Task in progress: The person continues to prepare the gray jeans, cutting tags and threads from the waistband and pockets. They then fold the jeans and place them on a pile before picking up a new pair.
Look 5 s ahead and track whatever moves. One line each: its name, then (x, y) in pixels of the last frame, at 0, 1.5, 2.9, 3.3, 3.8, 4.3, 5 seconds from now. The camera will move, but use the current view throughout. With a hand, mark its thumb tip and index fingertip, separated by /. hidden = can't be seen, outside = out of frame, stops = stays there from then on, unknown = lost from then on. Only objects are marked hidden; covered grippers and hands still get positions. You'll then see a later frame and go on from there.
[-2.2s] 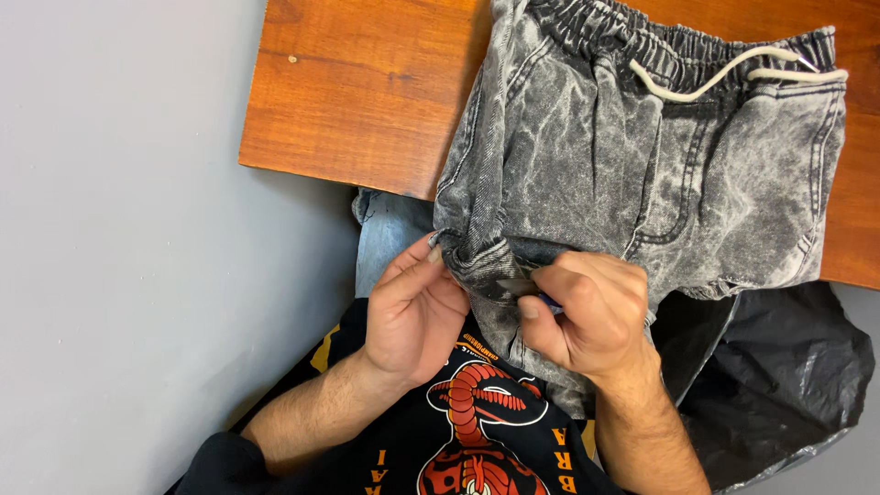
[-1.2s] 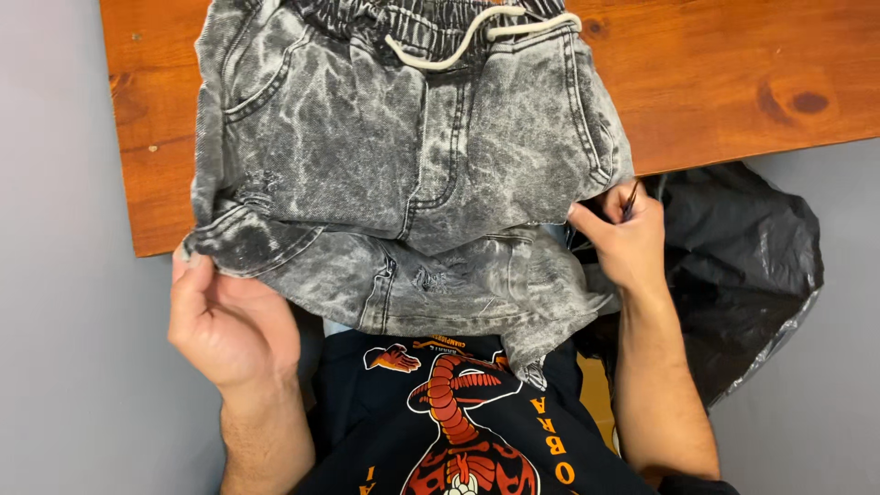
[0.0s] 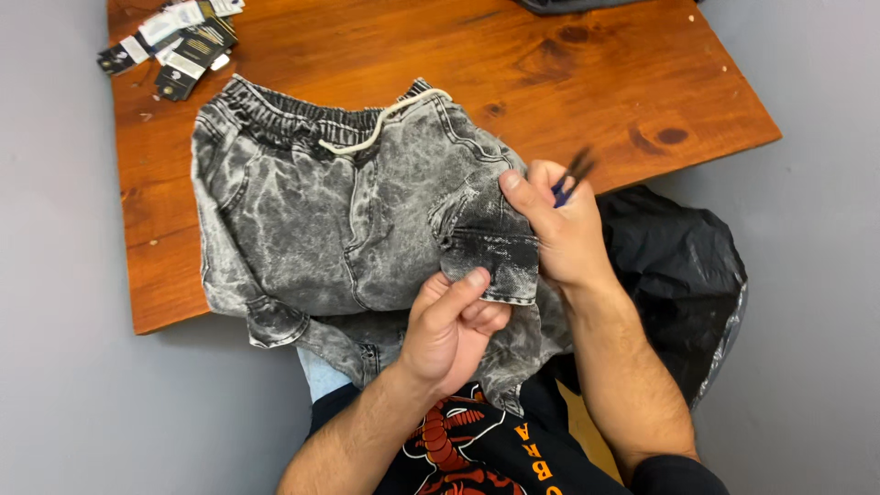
gray acid-wash jeans: (364, 247) (359, 243) (358, 243) (372, 238) (406, 251) (517, 158) (407, 183)
blue thread snips: (569, 180) (608, 282) (589, 288) (588, 296) (692, 190) (592, 231) (502, 268)
left hand: (488, 278)/(473, 303) (524, 291)/(530, 297) (522, 293)/(525, 307) (524, 311)/(525, 327) (260, 316)/(233, 291) (241, 112)/(254, 100) (262, 312)/(255, 330)
right hand: (506, 180)/(547, 218) (593, 301)/(606, 268) (574, 294)/(589, 285) (528, 315)/(561, 312) (613, 218)/(662, 233) (718, 4)/(713, 5) (458, 264)/(503, 289)

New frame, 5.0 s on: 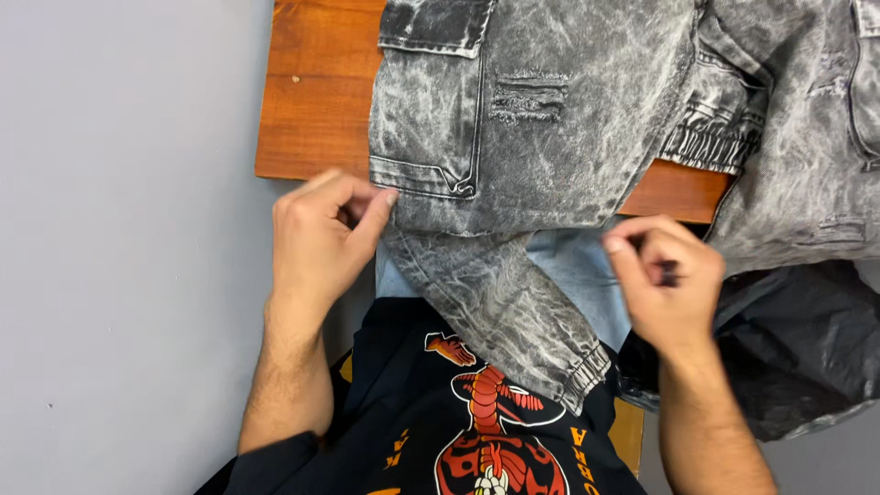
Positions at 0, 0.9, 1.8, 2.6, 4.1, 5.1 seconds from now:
gray acid-wash jeans: (605, 124) (660, 116) (669, 79) (667, 64) stops
blue thread snips: (668, 274) outside (547, 139) (563, 124) (571, 119) (503, 122)
left hand: (392, 204)/(379, 220) (478, 65)/(431, 117) (467, 107)/(467, 51) (480, 107)/(483, 109) (503, 116)/(464, 98) (442, 123)/(447, 130)
right hand: (614, 243)/(656, 296) outside (491, 100)/(540, 148) (484, 101)/(555, 151) (531, 130)/(540, 94) (490, 123)/(494, 119)

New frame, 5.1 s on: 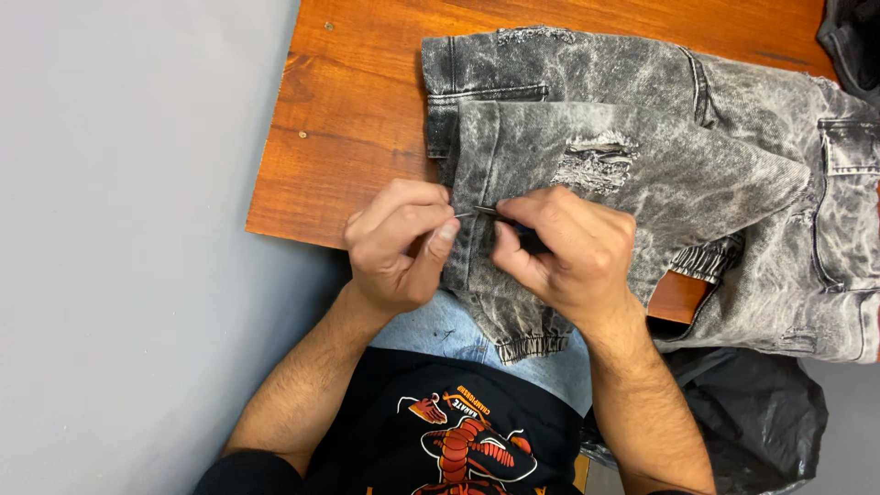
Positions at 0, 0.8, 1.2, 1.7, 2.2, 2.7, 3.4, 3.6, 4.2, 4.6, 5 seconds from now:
gray acid-wash jeans: (667, 179) (681, 169) (688, 187) (645, 187) (624, 220) (685, 257) (686, 268) (684, 272) (667, 256) (673, 265) (663, 266)
blue thread snips: (512, 223) (588, 193) (576, 205) (641, 331) (590, 385) (714, 406) (683, 452) (689, 445) (634, 442) outside outside
left hand: (453, 223)/(456, 226) (489, 263)/(501, 263) (456, 284)/(456, 292) (482, 323)/(452, 320) (455, 279)/(496, 288) (588, 476)/(581, 423) (581, 444)/(608, 457) (586, 471)/(588, 460) (585, 460)/(566, 370) (505, 388)/(550, 417) (576, 452)/(535, 403)
right hand: (498, 222)/(502, 219) (558, 194)/(584, 167) (554, 207)/(568, 187) (582, 296)/(612, 332) (538, 376)/(557, 391) (649, 388)/(666, 420) (585, 425)/(658, 473) (606, 414)/(666, 467) (583, 399)/(620, 455) (626, 398)/outside (554, 442)/outside

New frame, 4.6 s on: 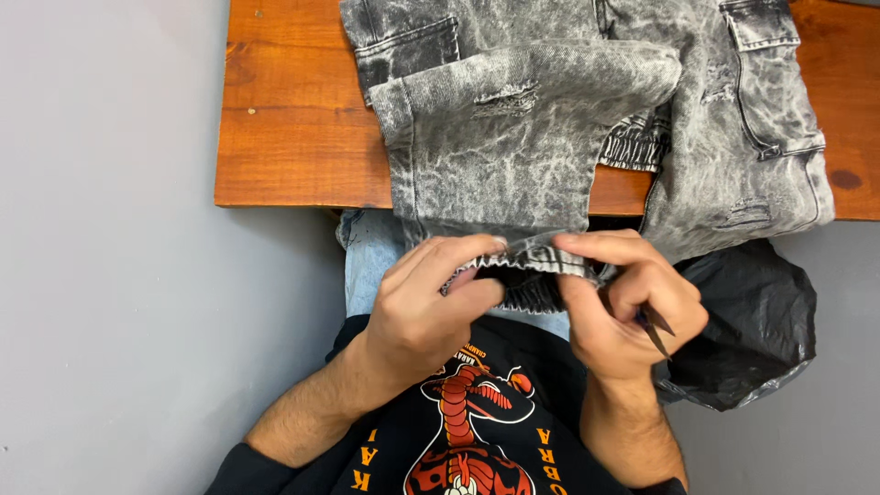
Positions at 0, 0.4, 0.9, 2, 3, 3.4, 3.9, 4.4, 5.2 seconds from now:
gray acid-wash jeans: (571, 117) (562, 120) (586, 120) (557, 130) (563, 132) (568, 133) (569, 132) (567, 134) (578, 129)
blue thread snips: (646, 322) (558, 380) (623, 311) (556, 298) (561, 302) (587, 311) (599, 314) (605, 316) (661, 321)
left hand: (454, 269)/(498, 286) (513, 295)/(481, 275) (512, 280)/(496, 291) (526, 297)/(525, 298) (521, 298)/(525, 300) (513, 304)/(531, 302) (493, 300)/(507, 308) (453, 281)/(461, 292) (394, 248)/(399, 279)
right hand: (566, 260)/(620, 329) (513, 317)/(547, 372) (525, 291)/(595, 332) (561, 318)/(556, 328) (559, 319)/(564, 336) (514, 327)/(576, 321) (535, 296)/(590, 320) (548, 261)/(587, 318) (574, 253)/(630, 322)

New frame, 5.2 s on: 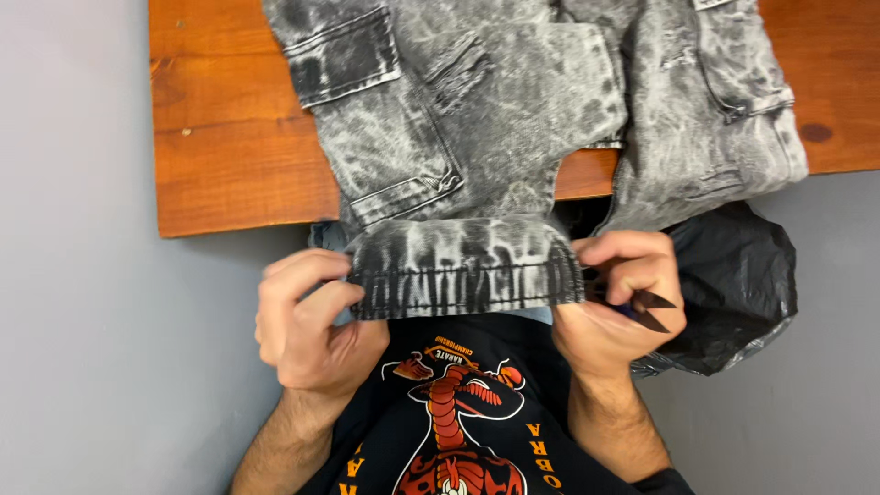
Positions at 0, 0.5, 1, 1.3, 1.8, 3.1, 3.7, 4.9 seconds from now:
gray acid-wash jeans: (529, 117) (533, 113) (527, 121) (528, 119) (528, 126) (507, 114) (507, 123) (541, 125)
blue thread snips: (637, 307) (599, 314) (567, 281) (574, 250) (576, 243) (539, 292) (546, 306) (554, 366)
left hand: (350, 267)/(361, 297) (488, 300)/(492, 275) (409, 275)/(448, 258) (413, 279)/(445, 265) (468, 290)/(476, 300) (505, 282)/(507, 296) (511, 297)/(520, 307) (429, 304)/(457, 286)
right hand: (543, 245)/(607, 310) (516, 265)/(567, 316) (525, 291)/(566, 292) (511, 292)/(564, 276) (504, 295)/(563, 280) (571, 312)/(531, 300) (552, 334)/(534, 306) (502, 348)/(556, 364)

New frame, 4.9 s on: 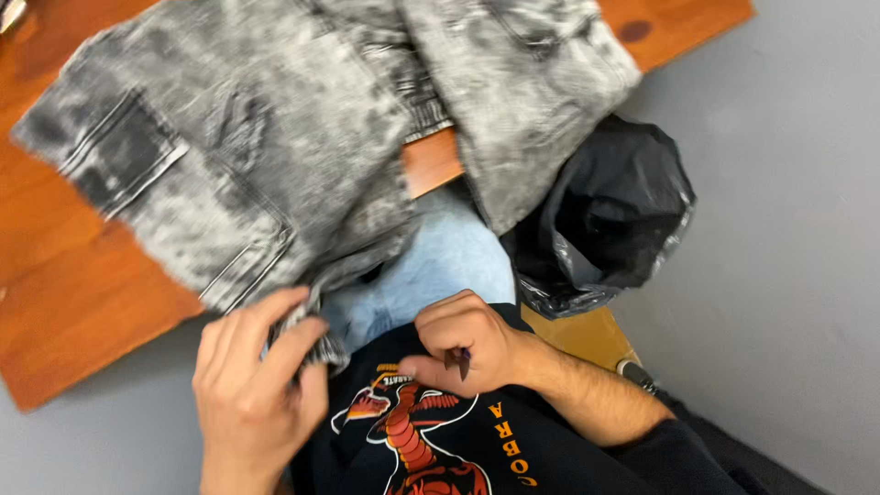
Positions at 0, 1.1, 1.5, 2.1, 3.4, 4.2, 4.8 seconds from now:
gray acid-wash jeans: (344, 138) (344, 101) (355, 147) (360, 158) (356, 163) (358, 154) (355, 151)
blue thread snips: (459, 360) (534, 261) (602, 362) (542, 339) (601, 270) (628, 320) (622, 306)
left hand: (312, 358)/(329, 330) (452, 382)/(446, 337) (539, 363)/(536, 303) (481, 327)/(487, 290) (473, 295)/(476, 289) (468, 306)/(464, 223) (533, 334)/(530, 262)
right hand: (402, 367)/(463, 356) (533, 238)/(547, 240) (566, 363)/(581, 371) (481, 326)/(537, 351) (568, 275)/(575, 298) (560, 282)/(588, 328) (521, 303)/(584, 332)

